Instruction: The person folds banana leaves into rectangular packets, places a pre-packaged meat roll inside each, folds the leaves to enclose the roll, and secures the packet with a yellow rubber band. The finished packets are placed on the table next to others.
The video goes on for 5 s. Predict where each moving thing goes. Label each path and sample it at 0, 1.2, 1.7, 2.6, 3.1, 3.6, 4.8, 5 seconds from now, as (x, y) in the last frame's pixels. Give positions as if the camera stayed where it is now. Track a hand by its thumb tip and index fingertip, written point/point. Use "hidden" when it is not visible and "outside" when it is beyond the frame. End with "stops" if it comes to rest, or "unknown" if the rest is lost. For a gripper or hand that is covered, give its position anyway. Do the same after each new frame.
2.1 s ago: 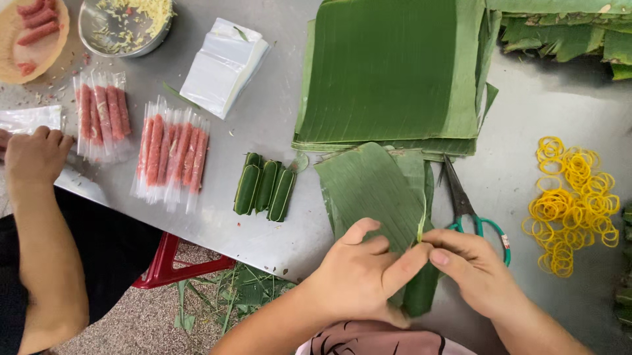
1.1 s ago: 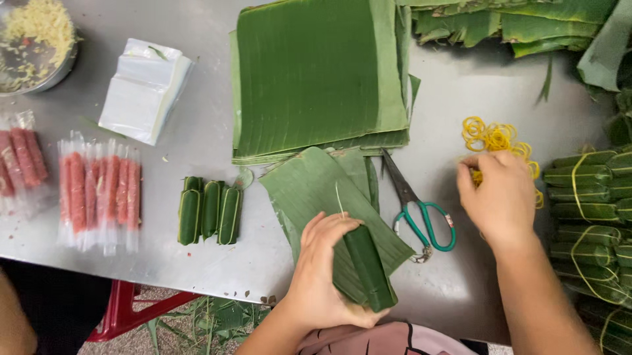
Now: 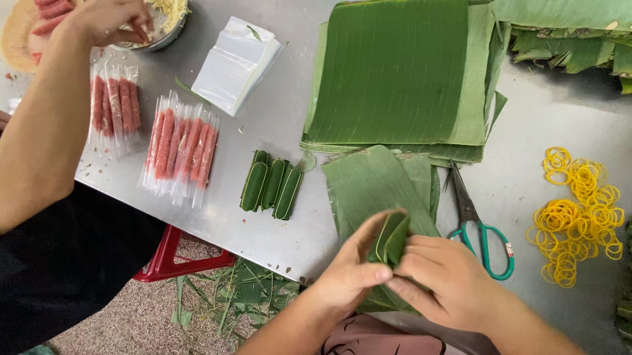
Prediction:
folded banana leaf packet: (389, 247) (379, 292) (273, 192) (274, 187) stops
banana leaf sheet: (389, 71) (389, 71) (388, 71) (466, 60) (377, 176) (517, 88) (479, 62) (434, 66)
banana leaf strip: hidden hidden hidden hidden hidden (207, 136) (129, 200) (269, 160)
yellow rubber band: (387, 240) (380, 289) (277, 190) stops
left hand: (382, 268)/(396, 210) (359, 340)/(389, 244) (272, 226)/(273, 174) (373, 190)/(390, 172) (325, 170)/(337, 154) (263, 145)/(259, 133) (129, 206)/(121, 181) (297, 209)/(284, 186)
right hand: (393, 286)/(402, 277) (408, 244)/(392, 256) (397, 134)/(401, 113) (481, 91)/(484, 81) (456, 177)/(439, 180) (545, 164)/(527, 199) (459, 95)/(452, 102) (438, 112)/(402, 127)

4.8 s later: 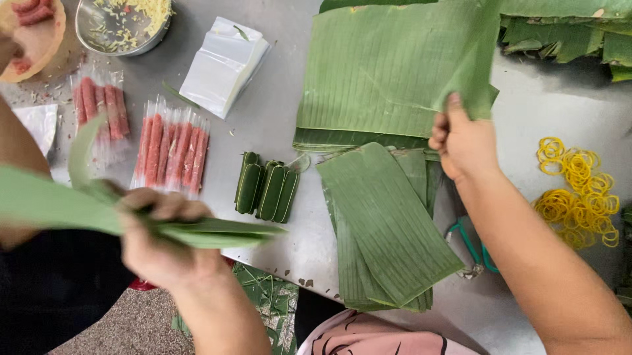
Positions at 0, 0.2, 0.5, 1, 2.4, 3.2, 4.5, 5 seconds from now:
banana leaf sheet: (472, 57) (426, 63) (407, 74) stops
banana leaf strip: (123, 212) (264, 165) (384, 245) (406, 273) (377, 216) (376, 217) (370, 200) (365, 192)
plastic-wrapped pink meat roll: (199, 162) (199, 162) (199, 162) (199, 162) (211, 155) (377, 236) hidden (348, 188)
left hand: (123, 219)/(114, 194) (294, 213)/(279, 190) (364, 204)/(381, 200) (410, 267)/(413, 257) (211, 164)/(200, 164) (344, 233)/(335, 245) (358, 227)/(359, 211) (376, 289)/(376, 266)
right hand: (453, 91)/(447, 98) (432, 109)/(397, 125) (393, 208)/(388, 175) (400, 246)/(412, 235) (364, 265)/(355, 241) (410, 236)/(413, 245) (385, 228)/(378, 207) (384, 211)/(374, 190)

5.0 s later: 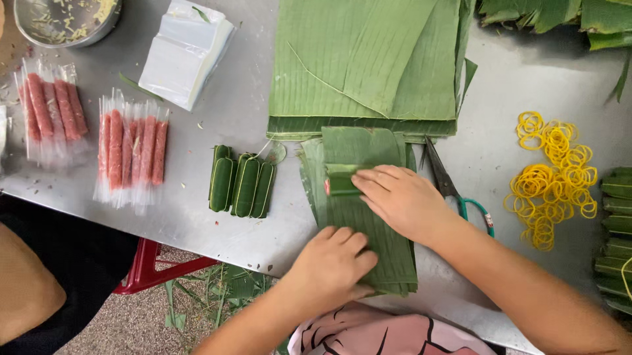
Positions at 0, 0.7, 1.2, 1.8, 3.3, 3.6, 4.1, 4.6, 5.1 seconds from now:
banana leaf wrapper packet: (367, 215) (369, 222) (369, 210) (362, 182) (389, 242) (373, 244) (399, 286) (414, 278) (420, 291)
banana leaf strip: (348, 182) (368, 228) hidden hidden hidden hidden hidden hidden hidden
left hand: (364, 284)/(362, 261) (363, 246)/(360, 231) (359, 220)/(355, 209) (356, 194)/(353, 175) (380, 273)/(369, 182) (382, 277)/(369, 192) (369, 274)/(412, 241) (370, 291)/(399, 226) (377, 286)/(419, 253)
right hand: (368, 203)/(357, 181) (385, 254)/(377, 231) (381, 234)/(375, 211) (373, 192)/(367, 169) (391, 271)/(384, 209) (381, 268)/(367, 219) (381, 281)/(378, 266) (382, 306)/(380, 277) (382, 300)/(383, 268)

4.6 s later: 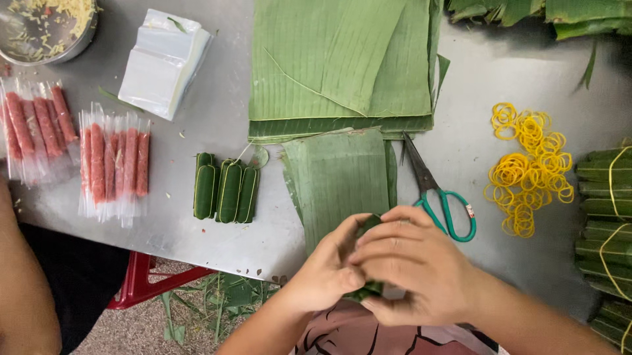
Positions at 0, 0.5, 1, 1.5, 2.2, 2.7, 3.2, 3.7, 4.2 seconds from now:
banana leaf wrapper packet: (369, 258) (376, 272) (386, 251) (403, 261) (376, 256) (367, 251) (371, 252) (376, 249) (353, 270)
yellow rubber band: hidden hidden hidden hidden hidden (527, 125) (544, 133) (406, 217) (398, 195)
left hand: (348, 283)/(379, 221) (356, 278)/(400, 246) (379, 266)/(381, 215) (420, 292)/(385, 214) (393, 306)/(358, 209) (380, 305)/(356, 205) (381, 305)/(361, 206) (371, 306)/(380, 201) (344, 261)/(379, 214)
right hand: (363, 298)/(357, 269) (362, 292)/(361, 261) (391, 233)/(378, 226) (405, 216)/(382, 217) (547, 137)/(553, 143) (527, 136)/(531, 130) (549, 137)/(553, 138) (411, 210)/(410, 199) (405, 193)/(404, 183)

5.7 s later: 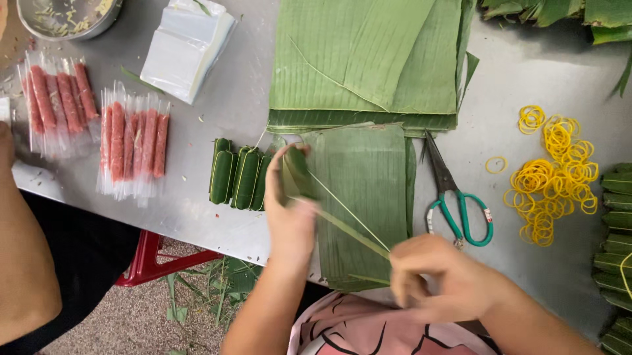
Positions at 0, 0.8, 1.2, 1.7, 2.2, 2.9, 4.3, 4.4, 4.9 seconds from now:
banana leaf wrapper packet: (299, 177) (373, 250) (255, 227) (217, 174) stops
banana leaf sheet: (383, 51) (383, 51) (383, 51) (361, 32) (103, 181) (144, 224) (323, 157) (281, 122) hidden
large banana leaf sheet: (345, 54) (345, 54) (345, 54) (345, 54) (345, 54) (345, 54) (420, 51) (367, 76) (350, 123)
yellow rubber band: (348, 217) (378, 256) (255, 227) (219, 174) stops
left hand: (334, 218)/(298, 153) (382, 299)/(371, 197) (273, 274)/(248, 177) (222, 211)/(220, 170) (87, 201)/(91, 189) (104, 236)/(116, 219) (289, 149)/(334, 129) (299, 140)/(334, 125) (313, 152)/(313, 135)
right hand: (408, 309)/(402, 295) (393, 247)/(367, 218) (348, 164)/(344, 164) (350, 80)/(346, 60) (438, 79)/(435, 84) (418, 125)/(398, 139) (457, 125)/(463, 103) (434, 145)/(433, 132) (454, 149)/(429, 145)

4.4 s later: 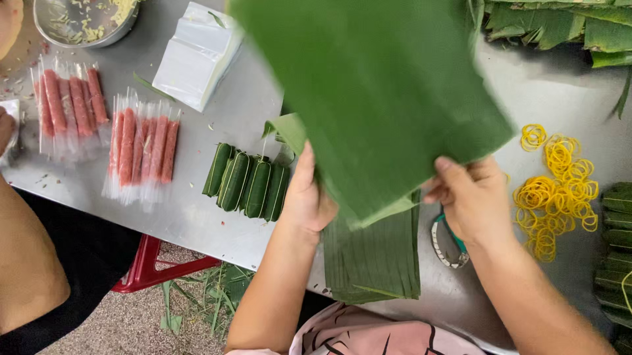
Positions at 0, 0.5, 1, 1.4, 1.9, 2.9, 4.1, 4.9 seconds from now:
large banana leaf sheet: (380, 94) (362, 138) (483, 59) (428, 64) (419, 71) stops
banana leaf strip: hidden hidden (130, 226) (126, 307) (359, 243) (370, 208) (370, 211) (369, 198)
plastic-wrapped pink meat roll: hidden (165, 147) (165, 147) (165, 147) (165, 147) (165, 131) (375, 231) hidden
left hand: (311, 152)/(345, 138) (325, 164)/(324, 147) (101, 232)/(133, 238) (65, 313)/(51, 286) (330, 216)/(350, 210) (174, 137)/(159, 138) (347, 232)/(340, 238) (363, 231)/(362, 213)
right hand: (442, 162)/(442, 150) (462, 166)/(437, 161) (565, 76)/(531, 126) (426, 95)/(411, 113) (364, 255)/(348, 224) (377, 246)/(356, 223) (400, 233)/(406, 243) (383, 232)/(380, 214)

